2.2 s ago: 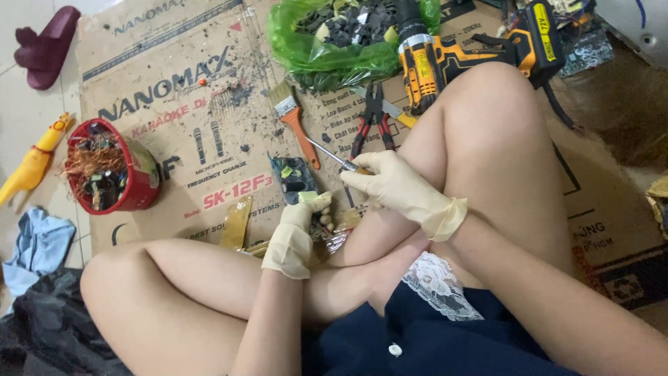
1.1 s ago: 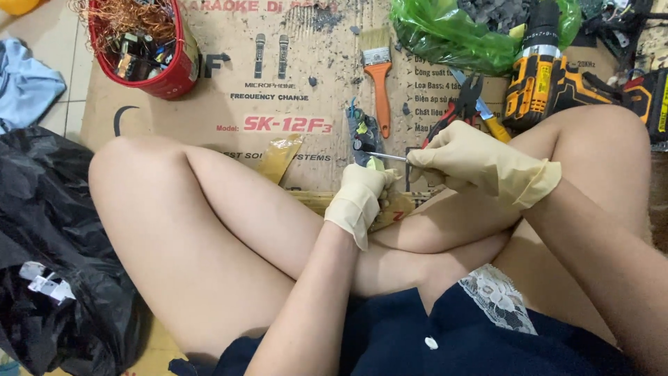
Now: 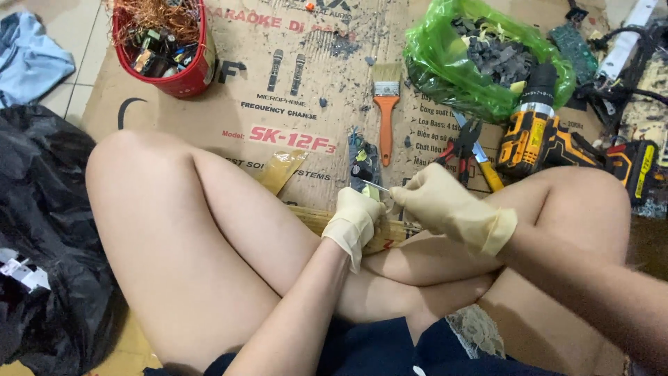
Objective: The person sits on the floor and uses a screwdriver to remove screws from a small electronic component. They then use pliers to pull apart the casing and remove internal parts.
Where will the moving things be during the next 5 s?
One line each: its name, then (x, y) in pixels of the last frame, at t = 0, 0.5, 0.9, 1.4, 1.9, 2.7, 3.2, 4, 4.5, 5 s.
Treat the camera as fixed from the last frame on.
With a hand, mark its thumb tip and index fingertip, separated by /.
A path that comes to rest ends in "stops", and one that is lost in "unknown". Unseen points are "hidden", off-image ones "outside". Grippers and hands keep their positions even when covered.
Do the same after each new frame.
small green circuit board with components: (363, 165) (366, 166) (370, 161) (396, 169) (399, 179) (391, 180) stops
screwdriver with amber handle: (390, 191) (386, 212) (436, 169) hidden hidden hidden hidden hidden hidden hidden
left hand: (383, 212)/(368, 206) (372, 197)/(369, 202) (375, 207)/(372, 198) (380, 207)/(380, 205) (379, 218)/(375, 215) (376, 224)/(364, 212) (389, 224)/(380, 215) (386, 225)/(380, 215) (374, 226)/(369, 213) (379, 225)/(372, 213)
right hand: (395, 197)/(398, 214) (382, 214)/(389, 232) (438, 178)/(443, 188) (368, 181)/(393, 200) (382, 191)/(401, 210) (391, 190)/(404, 205) (392, 191)/(401, 200) (391, 191)/(401, 194) (398, 192)/(412, 207) (395, 192)/(416, 214)

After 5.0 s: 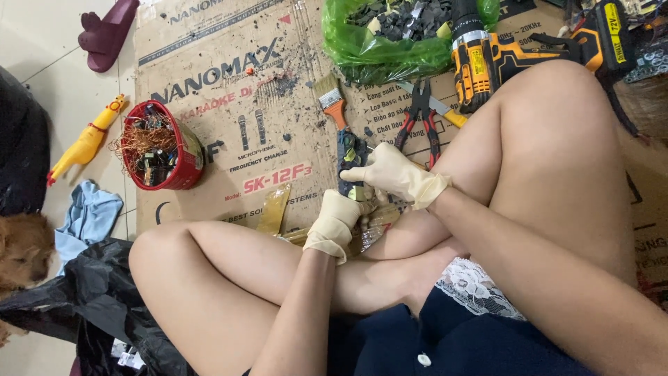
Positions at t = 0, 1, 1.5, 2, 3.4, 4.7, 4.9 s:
small green circuit board with components: (351, 164) (356, 162) (357, 161) (356, 162) (336, 145) (324, 140) (328, 142)
screwdriver with amber handle: hidden (399, 157) (399, 157) (399, 157) (399, 157) (400, 155) (397, 234)
red and black pliers: (419, 119) (419, 119) (419, 119) (419, 119) (417, 100) (412, 58) (419, 60)
left hand: (372, 208)/(362, 199) (373, 205)/(362, 199) (378, 207)/(366, 201) (381, 208)/(367, 203) (349, 181)/(352, 178) (348, 179)/(346, 179) (358, 181)/(354, 180)
right hand: (340, 177)/(369, 188) (326, 177)/(365, 176) (333, 177)/(362, 177) (332, 178)/(358, 177) (377, 131)/(400, 130) (407, 54)/(393, 52) (434, 48)/(425, 62)

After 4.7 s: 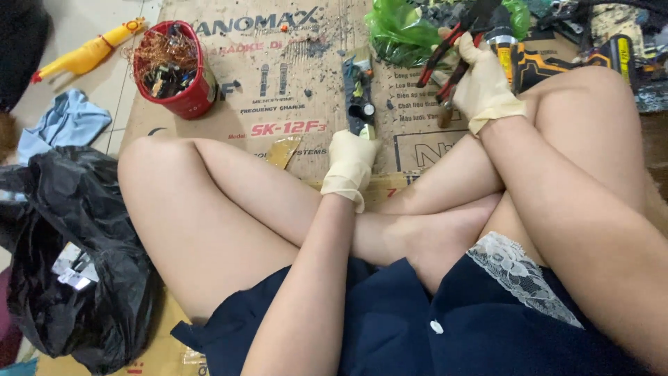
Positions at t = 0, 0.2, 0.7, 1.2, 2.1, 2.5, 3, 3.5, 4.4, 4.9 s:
small green circuit board with components: (359, 99) (364, 102) (366, 98) (364, 87) (383, 91) (398, 103) (400, 119) (358, 109) (370, 115) (377, 118)
screwdriver with amber handle: (446, 110) (429, 172) stops
red and black pliers: (459, 47) (475, 41) (487, 66) (440, 171) (436, 172) (457, 173) (450, 158) (418, 139) (411, 139) (409, 143)
left hand: (371, 143)/(366, 146) (381, 147)/(375, 148) (382, 145)/(374, 144) (379, 137)/(368, 129) (382, 134)/(380, 129) (389, 146)/(385, 139) (380, 151)/(377, 153) (387, 148)/(380, 147) (397, 158)/(389, 157) (399, 159)/(390, 158)
right hand: (464, 33)/(449, 32) (499, 21)/(486, 34) (499, 44)/(498, 65) (446, 140)/(461, 168) (447, 147)/(448, 166) (477, 173)/(469, 176) (466, 187)/(468, 185) (431, 182)/(451, 178) (421, 174)/(426, 116) (420, 186)/(446, 126)

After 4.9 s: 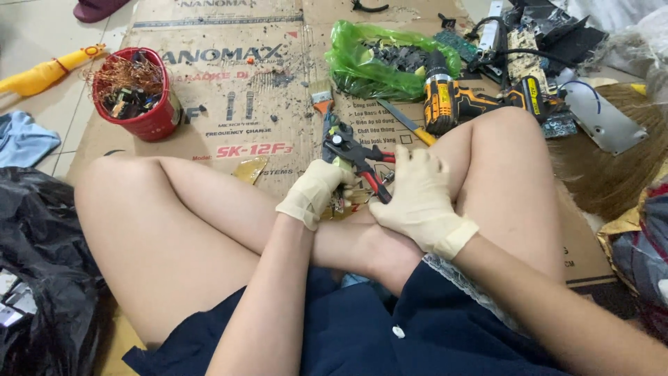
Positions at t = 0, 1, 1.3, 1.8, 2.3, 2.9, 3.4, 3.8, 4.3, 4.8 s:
small green circuit board with components: (336, 141) (331, 131) (339, 133) (280, 106) (307, 90) (342, 117) (320, 103) (317, 113) (347, 134) (309, 109)
red and black pliers: (365, 162) (370, 142) (378, 145) (330, 157) (362, 164) (397, 185) (369, 173) (360, 153) (383, 155) (358, 165)
left hand: (357, 178)/(348, 178) (350, 173)/(340, 174) (344, 167)/(338, 168) (310, 145)/(302, 140) (305, 128)/(285, 123) (309, 123)/(302, 112) (320, 141)/(312, 130) (335, 162)/(326, 156) (363, 180)/(352, 179) (324, 144)/(314, 144)
right hand: (376, 201)/(396, 148) (395, 167)/(387, 117) (399, 177)/(390, 125) (327, 194)/(345, 171) (367, 167)/(354, 179) (409, 163)/(375, 199) (361, 199)/(361, 199) (370, 199)/(386, 160) (398, 194)/(399, 142) (357, 206)/(366, 186)

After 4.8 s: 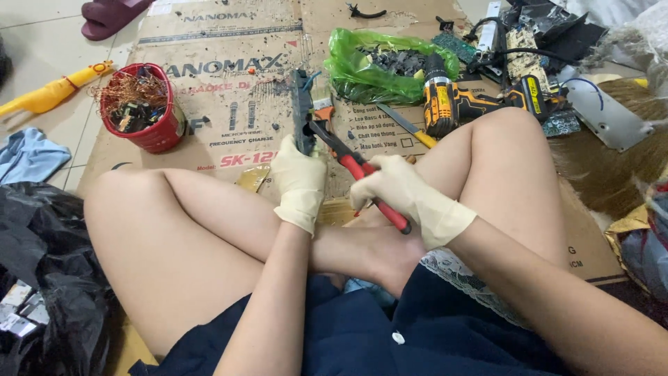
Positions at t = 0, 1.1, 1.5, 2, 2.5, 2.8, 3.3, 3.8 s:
small green circuit board with components: (304, 112) (295, 117) (285, 128) (290, 127) (288, 127) (287, 130) (297, 128) (279, 145)
red and black pliers: (353, 165) (362, 177) (359, 162) (366, 163) (359, 149) (353, 169) (346, 162) (329, 165)
left hand: (319, 146)/(310, 147) (324, 163)/(317, 156) (323, 163)/(315, 156) (325, 164)/(318, 159) (326, 167)/(320, 160) (328, 169)/(322, 162) (334, 167)/(329, 161) (336, 164)/(329, 159)
right hand: (353, 206)/(362, 185) (374, 208)/(378, 190) (368, 194)/(388, 196) (368, 182)/(381, 202) (365, 180)/(374, 183) (372, 204)/(382, 206) (368, 198)/(375, 188) (354, 203)/(364, 198)

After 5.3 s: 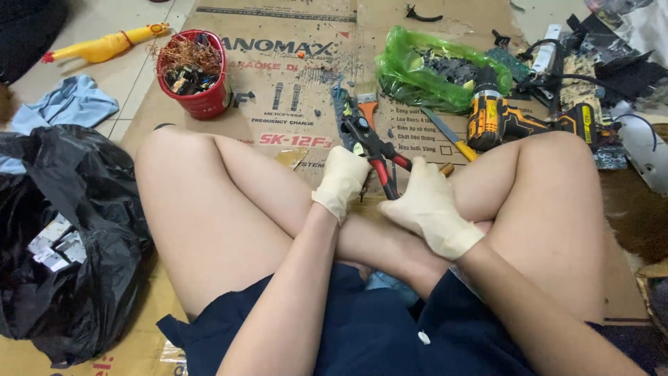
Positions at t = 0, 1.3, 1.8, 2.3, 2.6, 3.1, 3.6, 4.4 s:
small green circuit board with components: (348, 120) (345, 113) (343, 98) (371, 84) (388, 97) (353, 105) (363, 115) (373, 88)
red and black pliers: (380, 153) (384, 142) (385, 156) (417, 158) (421, 162) (407, 133) (405, 142) (421, 155)
left hand: (397, 172)/(388, 169) (371, 158)/(365, 156) (355, 132)/(344, 135) (361, 124)/(345, 98) (388, 146)/(361, 97) (340, 43)/(374, 74) (367, 87)/(371, 88) (395, 158)/(359, 57)
right hand: (391, 209)/(415, 166) (409, 199)/(414, 160) (399, 188)/(388, 185) (453, 177)/(408, 194) (427, 188)/(424, 189) (418, 188)/(420, 146) (422, 192)/(413, 165) (449, 166)/(432, 174)

